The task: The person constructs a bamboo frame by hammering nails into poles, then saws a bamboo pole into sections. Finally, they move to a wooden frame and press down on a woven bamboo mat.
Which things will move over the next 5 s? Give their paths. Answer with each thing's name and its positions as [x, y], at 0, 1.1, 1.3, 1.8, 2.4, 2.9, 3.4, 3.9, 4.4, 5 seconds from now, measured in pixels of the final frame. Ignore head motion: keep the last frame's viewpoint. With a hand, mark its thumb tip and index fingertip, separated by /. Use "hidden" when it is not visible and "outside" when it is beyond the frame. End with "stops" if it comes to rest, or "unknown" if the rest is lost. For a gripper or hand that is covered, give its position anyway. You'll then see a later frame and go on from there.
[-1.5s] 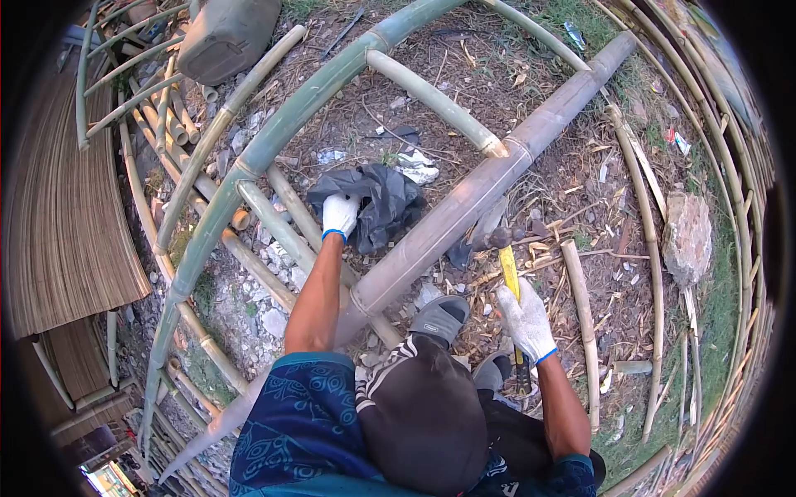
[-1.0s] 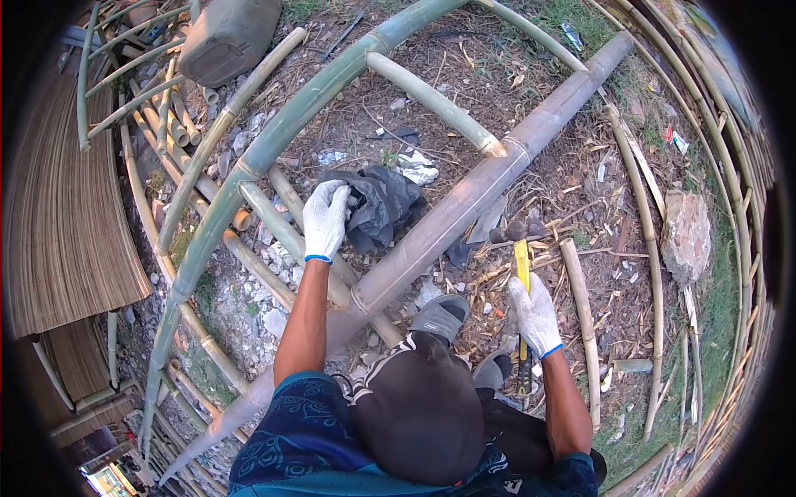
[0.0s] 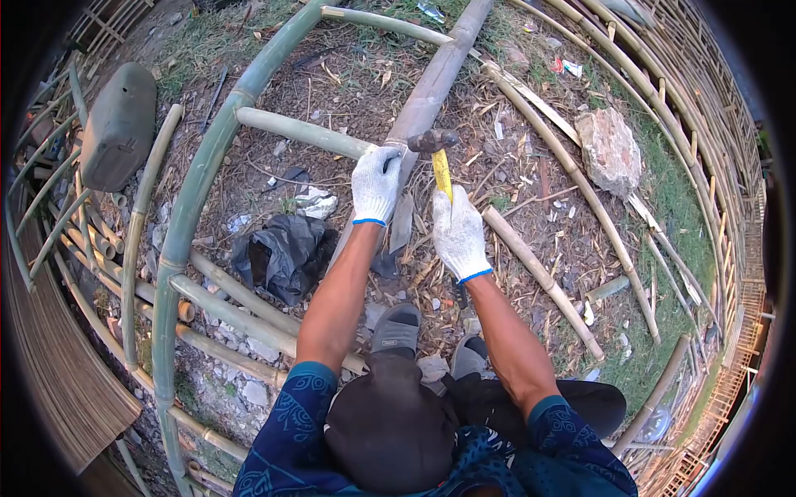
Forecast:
yellow-handled hammer: [444, 184] [422, 185] [449, 189] [429, 169] [316, 212] [293, 230] [302, 222] [313, 210] [311, 121] [243, 106]
left hand: [397, 159]/[395, 154] [328, 252]/[304, 232] [283, 269]/[254, 263] [341, 257]/[326, 231] [333, 278]/[329, 257] [273, 264]/[269, 263] [278, 260]/[271, 262] [233, 232]/[235, 230] [230, 105]/[226, 103] [229, 107]/[225, 107]
right hand: [436, 195]/[445, 198] [421, 197]/[429, 195] [432, 192]/[440, 191] [423, 179]/[437, 182] [306, 229]/[308, 230] [290, 243]/[303, 237] [294, 237]/[310, 233] [303, 223]/[306, 216] [303, 133]/[309, 137] [241, 117]/[252, 115]

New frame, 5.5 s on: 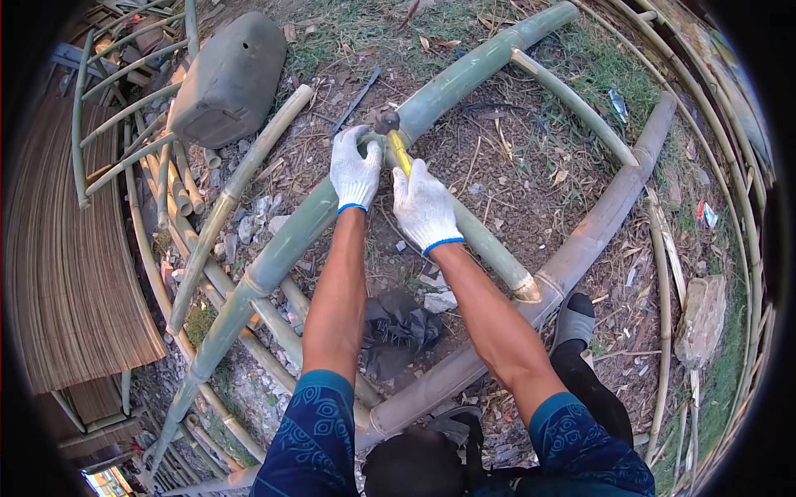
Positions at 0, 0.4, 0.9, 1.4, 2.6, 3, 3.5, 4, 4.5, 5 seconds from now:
yellow-handled hammer: [402, 157] [397, 148] [401, 156] [548, 249] [391, 292] [391, 306] [384, 290] [413, 260] [577, 193] [680, 207]
left hand: [372, 142]/[363, 129] [348, 147]/[342, 125] [347, 146]/[342, 129] [364, 339]/[365, 332] [376, 339]/[375, 341] [364, 336]/[362, 338] [374, 327]/[367, 332] [376, 348]/[367, 355] [479, 265]/[466, 252] [643, 166]/[639, 160]
right hand: [397, 171]/[411, 174] [392, 165]/[407, 169] [397, 174]/[416, 176] [544, 267]/[561, 270] [390, 312]/[405, 304] [399, 326]/[409, 312] [399, 310]/[402, 296] [429, 282]/[431, 274] [586, 210]/[566, 204] [679, 214]/[678, 204]

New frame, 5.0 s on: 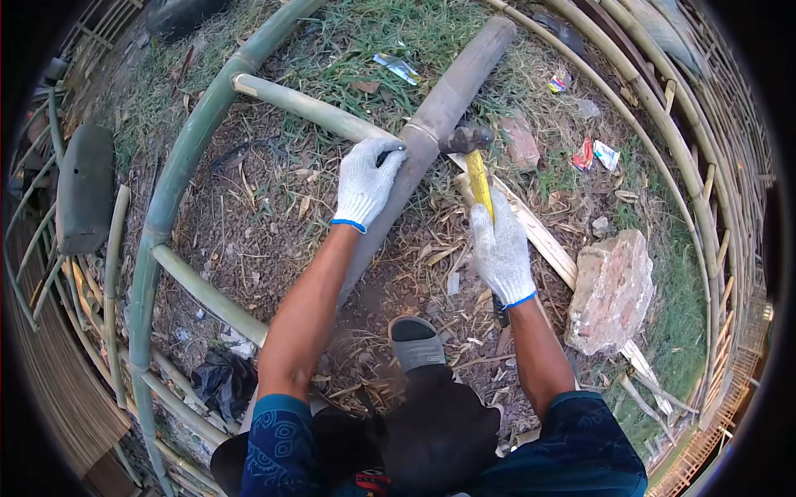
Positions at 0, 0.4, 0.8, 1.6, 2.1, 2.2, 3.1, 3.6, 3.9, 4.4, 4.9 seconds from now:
yellow-handled hammer: [481, 193] [460, 181] [475, 175] [465, 175] [447, 175] [461, 160] [437, 177] [407, 239] [245, 333] [220, 360] [223, 359]
left hand: [401, 153]/[397, 145] [410, 155]/[406, 146] [412, 156]/[408, 147] [412, 154]/[409, 149] [407, 183]/[368, 147] [407, 184]/[365, 153] [403, 192]/[369, 161] [210, 362]/[203, 348] [189, 399]/[194, 398] [222, 384]/[222, 380] [227, 370]/[230, 370]
right hand: [475, 208]/[483, 187] [455, 203]/[467, 179] [464, 198]/[476, 174] [461, 199]/[472, 175] [453, 196]/[462, 191] [457, 184]/[465, 178] [438, 198]/[455, 194] [399, 261]/[413, 257] [253, 350]/[263, 335] [230, 374]/[237, 360] [233, 370]/[238, 357]

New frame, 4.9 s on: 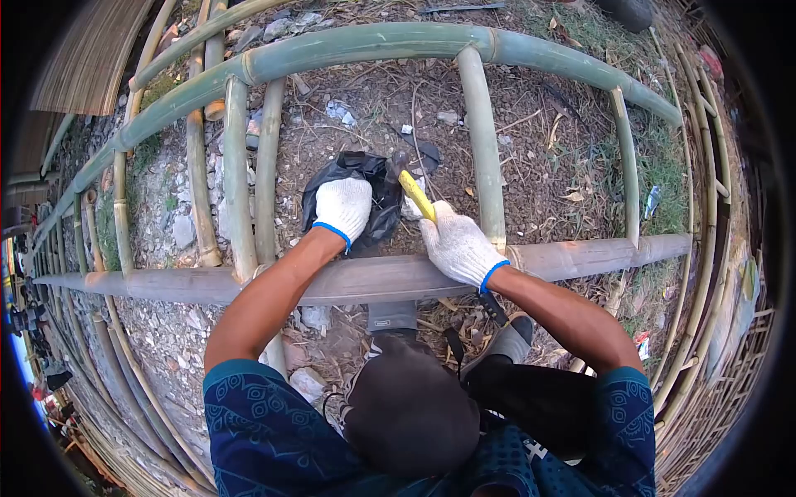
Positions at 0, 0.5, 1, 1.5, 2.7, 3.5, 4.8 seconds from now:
yellow-handled hammer: [420, 199] [502, 228] [613, 221] [646, 161] [639, 98] [649, 103] [588, 473]
black plastic bag of nails: [371, 193] [371, 193] [371, 193] [371, 193] [371, 193] [371, 193] [326, 211]
left hand: [357, 197]/[355, 200] [345, 196]/[340, 197] [513, 130]/[506, 120] [628, 83]/[627, 79] [615, 67]/[620, 62] [609, 55]/[613, 42] [299, 235]/[288, 228]
right hand: [426, 222]/[438, 217] [500, 253]/[503, 240] [608, 233]/[598, 234] [642, 163]/[631, 171] [633, 104]/[634, 113] [641, 101]/[639, 111] [580, 487]/[579, 490]

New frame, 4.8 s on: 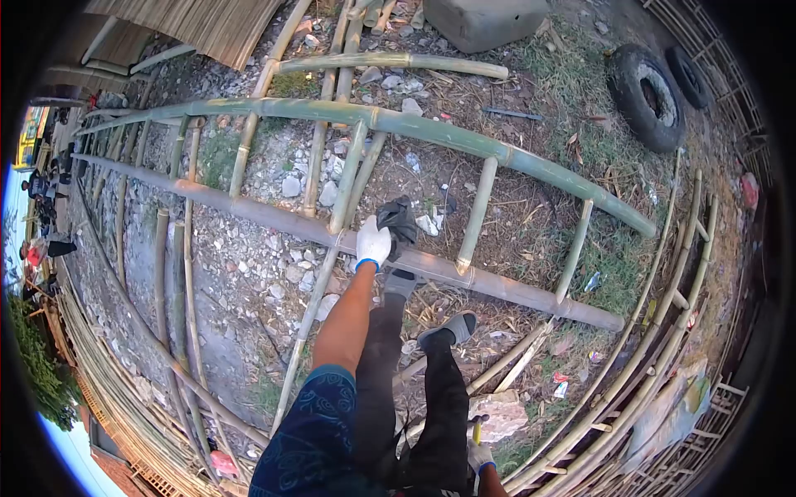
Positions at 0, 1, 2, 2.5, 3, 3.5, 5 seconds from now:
yellow-handled hammer: [476, 434] [145, 258] [116, 188] [103, 239] [88, 181] [46, 198] [61, 176]
black plastic bag of nails: [397, 224] [100, 269] [111, 196] [106, 228] [87, 194] [52, 189] [63, 171]
left hand: [383, 228]/[377, 222] [100, 286]/[104, 280] [64, 235]/[68, 230] [67, 261]/[70, 261] [57, 205]/[60, 204] [58, 235]/[61, 237] [51, 219]/[53, 221]
right hand: [468, 440]/[468, 446] [143, 272]/[149, 282] [113, 187]/[115, 193] [107, 220]/[104, 224] [85, 186]/[90, 189] [52, 179]/[54, 186] [64, 168]/[63, 169]

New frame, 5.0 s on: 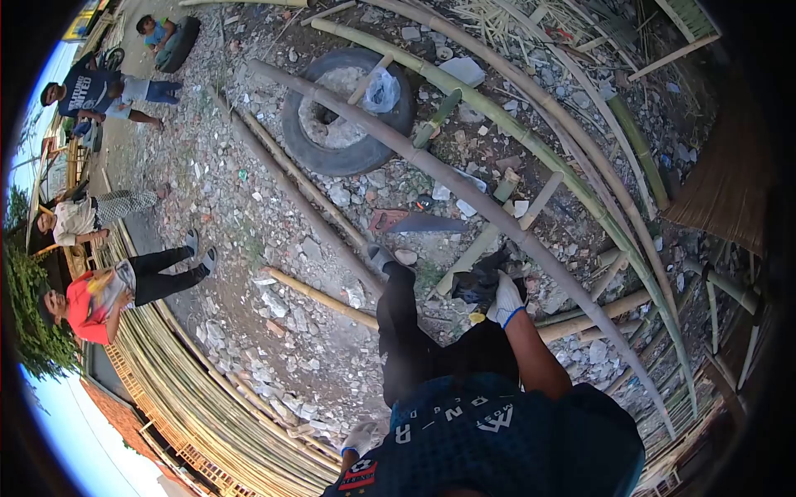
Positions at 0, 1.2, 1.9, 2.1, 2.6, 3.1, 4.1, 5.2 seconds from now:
black plastic bag of nails: [480, 281] [402, 197] stops
wooden-handled hand saw: [413, 222] [427, 247] [402, 240] [336, 206] [279, 91] [264, 92] stops
left hand: [376, 428]/[377, 425] [298, 91]/[304, 72] [291, 87]/[292, 78] [291, 88]/[293, 78] [287, 77]/[287, 73] stops
right hand: [490, 271]/[478, 271] [381, 233]/[385, 235] [374, 231]/[377, 242] [299, 188]/[304, 203] [255, 105]/[254, 110] [250, 111]/[254, 114] [252, 113]/[262, 109] [248, 114]/[259, 110]

